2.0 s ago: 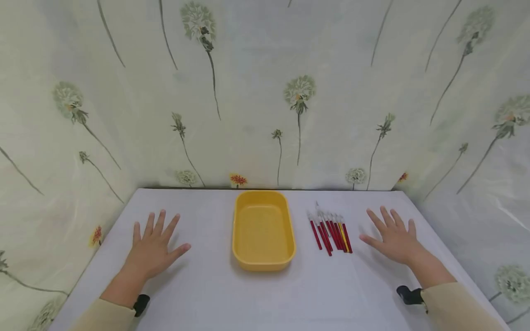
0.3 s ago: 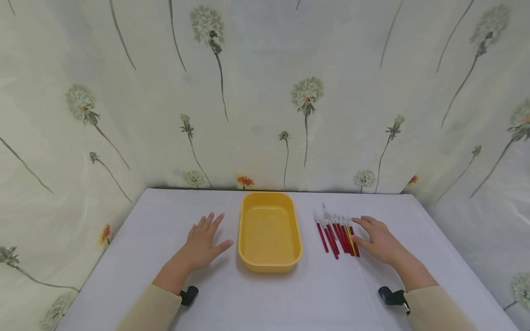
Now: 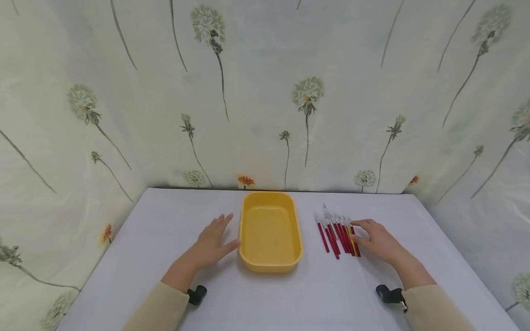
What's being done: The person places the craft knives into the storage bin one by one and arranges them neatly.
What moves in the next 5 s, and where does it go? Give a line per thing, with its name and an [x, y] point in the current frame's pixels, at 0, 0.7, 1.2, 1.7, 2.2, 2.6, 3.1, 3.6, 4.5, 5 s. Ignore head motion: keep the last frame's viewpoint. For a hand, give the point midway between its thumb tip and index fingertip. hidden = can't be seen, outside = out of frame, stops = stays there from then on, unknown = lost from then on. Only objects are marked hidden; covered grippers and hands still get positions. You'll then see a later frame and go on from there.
red craft knife with clear cap: [354, 238] [354, 238] [354, 238] [356, 239] [356, 238] [357, 239] [359, 237] [355, 233] [329, 224] [311, 223]
left hand: [247, 225] [256, 227] [257, 230] [259, 232] stops
right hand: [357, 228] [357, 229] [357, 229] [358, 230] [359, 230] [360, 230] [362, 228] [358, 225] [332, 214] [315, 212]

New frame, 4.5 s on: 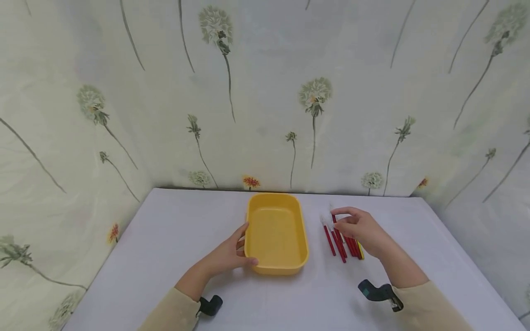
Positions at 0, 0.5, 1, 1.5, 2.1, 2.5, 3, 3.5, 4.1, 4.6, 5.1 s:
red craft knife with clear cap: [336, 227] [318, 225] [298, 225] [282, 223] [268, 224] [264, 228] [263, 231] [263, 233] [258, 235] stops
right hand: [339, 217] [321, 214] [304, 216] [289, 216] [276, 217] [272, 221] [270, 224] [270, 225] [272, 225] [272, 223] [277, 220]

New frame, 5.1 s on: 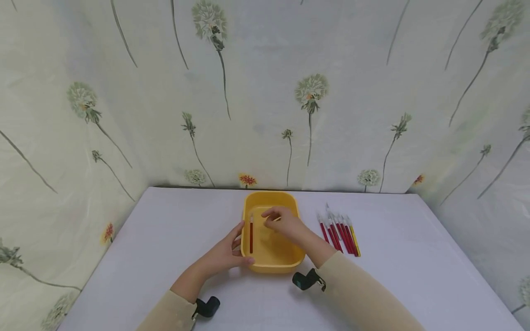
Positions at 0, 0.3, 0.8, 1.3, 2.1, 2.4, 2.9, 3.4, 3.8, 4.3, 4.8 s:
right hand: [273, 218] [282, 214] [297, 215] [316, 220] [348, 232] [355, 235] [359, 234] stops

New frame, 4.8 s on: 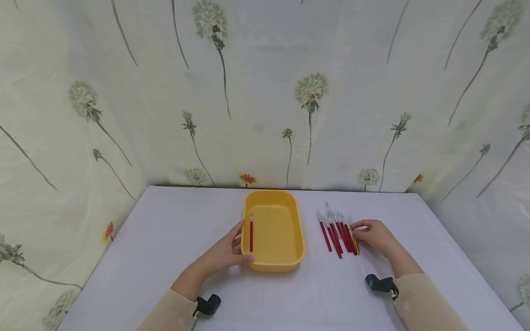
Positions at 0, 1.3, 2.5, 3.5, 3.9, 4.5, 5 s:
yellow craft knife with clear cap: [354, 236] [353, 229] [323, 222] [292, 214] [279, 214] [265, 221] [261, 225]
right hand: [359, 230] [357, 221] [328, 212] [299, 210] [287, 210] [273, 215] [269, 220]

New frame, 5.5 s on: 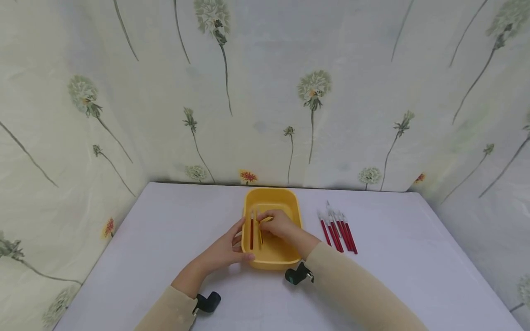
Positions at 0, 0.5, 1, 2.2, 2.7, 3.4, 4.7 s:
right hand: [268, 222] [268, 223] [268, 224] [271, 221] [281, 220] [309, 218] [347, 229]

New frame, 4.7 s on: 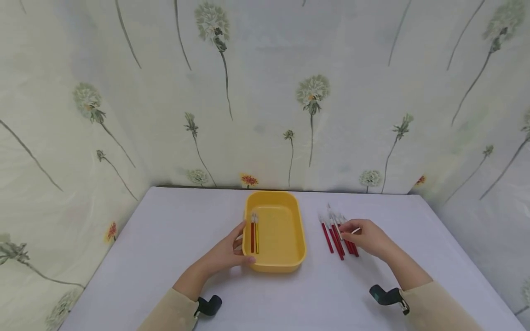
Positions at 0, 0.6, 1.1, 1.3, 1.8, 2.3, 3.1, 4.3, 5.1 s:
red craft knife with clear cap: [353, 239] [353, 239] [353, 239] [353, 239] [353, 237] [353, 236] [352, 237] [322, 227] [291, 222]
right hand: [348, 232] [353, 231] [356, 231] [356, 231] [356, 230] [357, 229] [356, 228] [326, 220] [298, 216]

